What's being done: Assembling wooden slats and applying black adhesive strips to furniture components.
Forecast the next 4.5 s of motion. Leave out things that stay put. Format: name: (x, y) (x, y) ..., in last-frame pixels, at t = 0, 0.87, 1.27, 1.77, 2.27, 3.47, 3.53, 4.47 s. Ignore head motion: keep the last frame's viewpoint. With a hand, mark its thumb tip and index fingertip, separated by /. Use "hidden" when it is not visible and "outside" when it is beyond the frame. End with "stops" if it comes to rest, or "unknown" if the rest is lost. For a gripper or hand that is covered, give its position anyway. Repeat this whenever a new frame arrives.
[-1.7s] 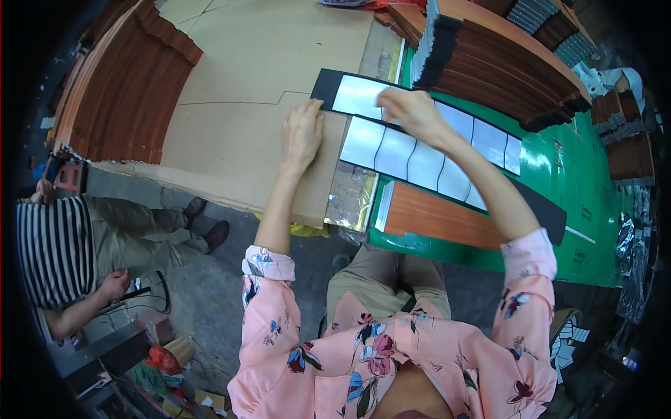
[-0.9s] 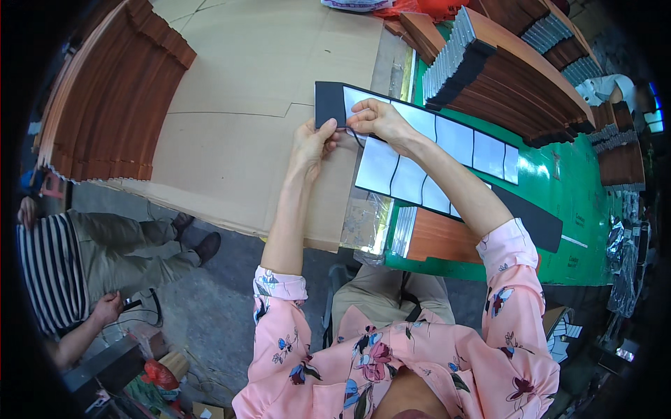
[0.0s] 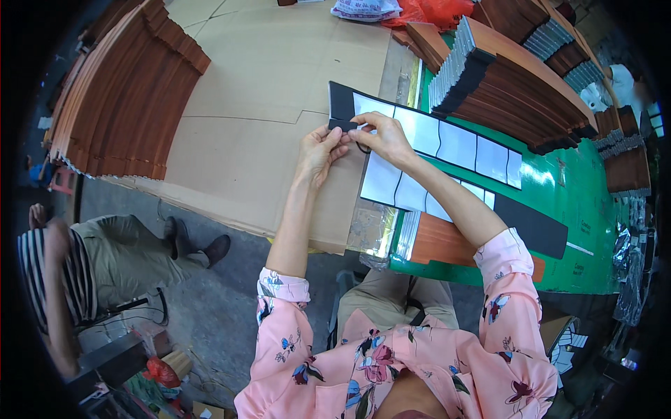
small black adhesive strip: (342, 126) (411, 185) (459, 266) (468, 298) (448, 301) (502, 280) (518, 271) (564, 282)
left hand: (336, 125)/(342, 128) (382, 196)/(387, 182) (433, 274)/(439, 283) (446, 313)/(452, 320) (433, 303)/(430, 296) (406, 294)/(394, 272) (402, 291)/(390, 270) unknown
right hand: (355, 135)/(354, 126) (437, 188)/(435, 181) (474, 261)/(472, 265) (485, 296)/(482, 287) (460, 308)/(463, 309) (510, 288)/(518, 283) (520, 283)/(528, 276) (556, 300)/(559, 276)

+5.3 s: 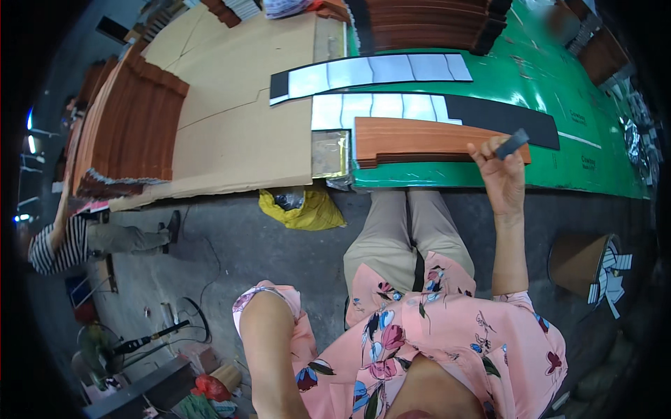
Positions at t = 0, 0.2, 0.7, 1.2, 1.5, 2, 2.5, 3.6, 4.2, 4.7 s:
small black adhesive strip: (511, 145) (472, 152) (542, 163) (548, 158) (549, 150) (559, 140) (545, 122) (556, 150) (546, 156) (547, 154)
right hand: (505, 159)/(497, 145) (468, 166)/(467, 151) (538, 171)/(539, 161) (543, 168)/(544, 156) (547, 157)/(545, 149) (554, 150)/(554, 140) (540, 132)/(539, 122) (553, 160)/(551, 155) (539, 163)/(538, 160) (537, 154)/(534, 149)

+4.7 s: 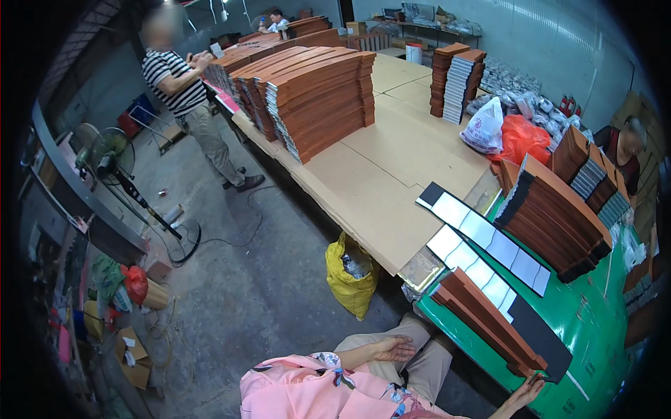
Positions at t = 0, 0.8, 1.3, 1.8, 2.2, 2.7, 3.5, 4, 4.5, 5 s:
left hand: (407, 339)/(412, 341) (264, 129)/(258, 124) (378, 256)/(365, 221) (418, 340)/(427, 324) (423, 354)/(433, 342) (364, 255)/(357, 222) (407, 245)/(403, 213) (420, 253)/(417, 232) (422, 258)/(423, 241) (420, 257)/(420, 241)

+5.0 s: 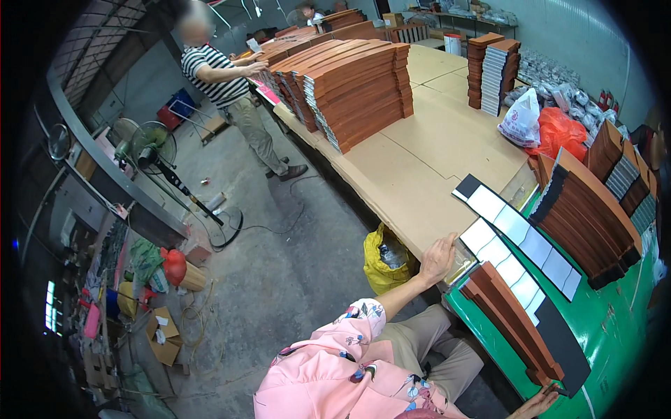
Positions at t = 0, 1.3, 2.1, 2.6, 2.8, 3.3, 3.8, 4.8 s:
left hand: (453, 249)/(454, 233) (451, 250)/(453, 234) (451, 250)/(453, 235) (452, 250)/(454, 234) (451, 250)/(453, 235) (451, 249)/(454, 233) (452, 251)/(454, 236) (537, 362)/(555, 349)

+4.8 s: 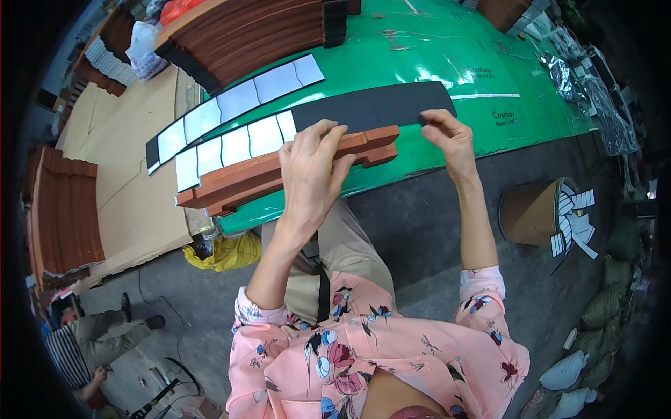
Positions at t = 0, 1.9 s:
small black adhesive strip: (425, 119) (367, 133)
left hand: (347, 160)/(342, 131) (358, 147)/(351, 136)
right hand: (427, 130)/(426, 116) (384, 135)/(378, 123)

